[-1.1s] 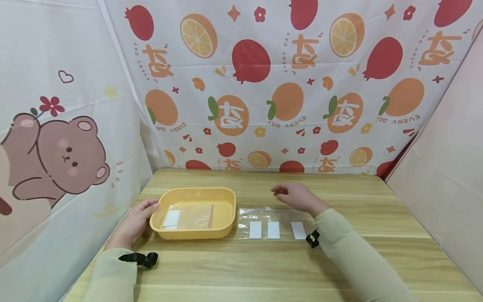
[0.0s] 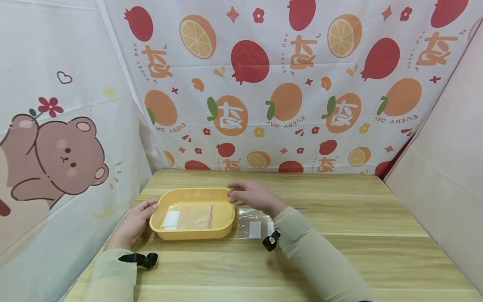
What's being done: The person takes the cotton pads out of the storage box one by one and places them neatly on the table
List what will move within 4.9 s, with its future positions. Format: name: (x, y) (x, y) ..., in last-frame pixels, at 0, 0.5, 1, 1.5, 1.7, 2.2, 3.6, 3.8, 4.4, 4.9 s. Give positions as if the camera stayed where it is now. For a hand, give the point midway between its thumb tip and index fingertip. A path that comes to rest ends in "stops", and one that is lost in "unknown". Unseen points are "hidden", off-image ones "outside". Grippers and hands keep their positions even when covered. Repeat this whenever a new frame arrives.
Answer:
clear zip bag with white cotton pad: (187, 216) (187, 216) (187, 216) (187, 217) (187, 216) (187, 216) (189, 214) (196, 211) (213, 202) (253, 196)
right hand: (214, 191) (194, 202) (194, 211) (196, 217) (195, 220) (193, 214) (185, 202) (187, 196) (200, 187) (238, 182)

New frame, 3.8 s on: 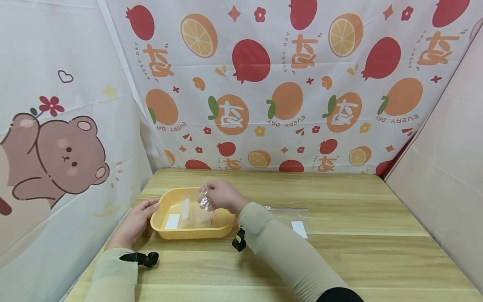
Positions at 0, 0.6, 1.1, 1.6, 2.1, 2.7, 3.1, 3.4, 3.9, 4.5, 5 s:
clear zip bag with white cotton pad: (197, 210) (214, 200) (254, 195) (290, 216) (323, 229) (331, 232) (329, 229) stops
right hand: (188, 195) (201, 186) (239, 181) (276, 202) (305, 211) (310, 212) (304, 212) (304, 210) (303, 208) (291, 198) (273, 193)

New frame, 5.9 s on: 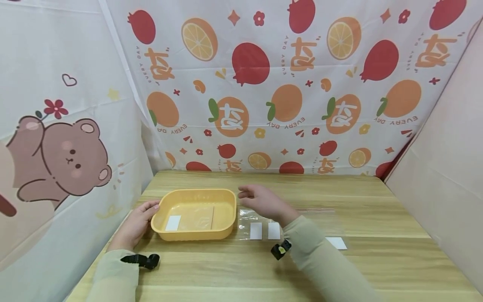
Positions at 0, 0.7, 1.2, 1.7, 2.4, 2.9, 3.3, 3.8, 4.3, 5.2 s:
clear zip bag with white cotton pad: (189, 219) (189, 219) (189, 219) (187, 219) (186, 218) (187, 218) (187, 216) (195, 211) (223, 204) (280, 217)
right hand: (224, 195) (192, 200) (192, 203) (192, 202) (186, 217) (185, 216) (185, 209) (189, 196) (203, 186) (270, 197)

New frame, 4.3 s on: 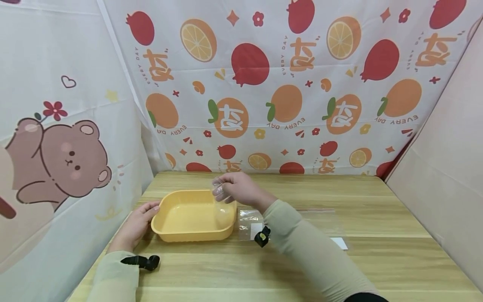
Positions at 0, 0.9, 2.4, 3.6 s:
clear zip bag with white cotton pad: (223, 204) (279, 218) (365, 233) (360, 230)
right hand: (203, 186) (270, 197) (339, 215) (330, 212)

